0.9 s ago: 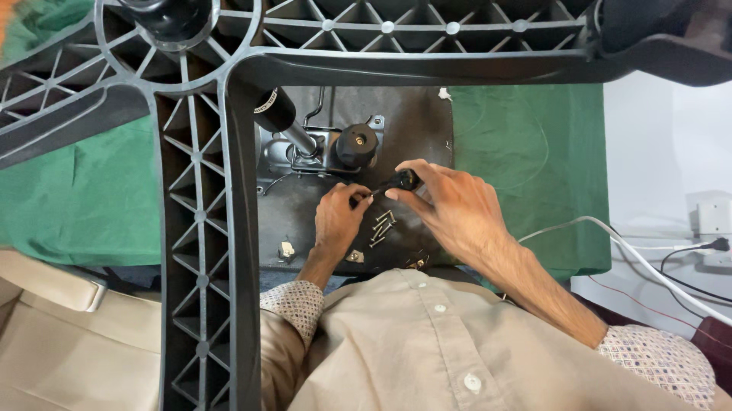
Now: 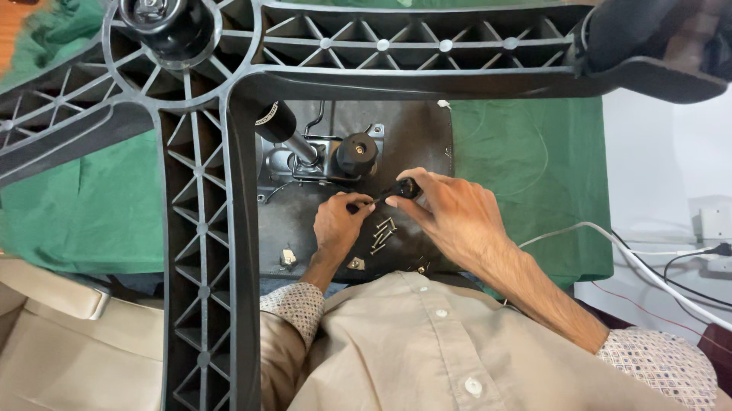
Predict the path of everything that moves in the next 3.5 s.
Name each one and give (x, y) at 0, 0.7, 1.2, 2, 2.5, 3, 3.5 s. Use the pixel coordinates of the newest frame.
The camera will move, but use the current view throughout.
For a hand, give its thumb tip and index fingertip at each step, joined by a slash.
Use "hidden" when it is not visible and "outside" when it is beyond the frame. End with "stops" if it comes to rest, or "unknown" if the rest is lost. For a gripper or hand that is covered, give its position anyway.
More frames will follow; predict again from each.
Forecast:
left hand: (373, 208)/(370, 200) (385, 211)/(379, 188) (394, 208)/(379, 171) (388, 206)/(384, 176) (390, 209)/(388, 179) (394, 205)/(390, 175) (395, 205)/(384, 174)
right hand: (393, 204)/(409, 182) (383, 211)/(409, 195) (384, 208)/(401, 187) (390, 195)/(407, 173) (385, 200)/(403, 182) (390, 199)/(399, 180) (395, 197)/(393, 172)

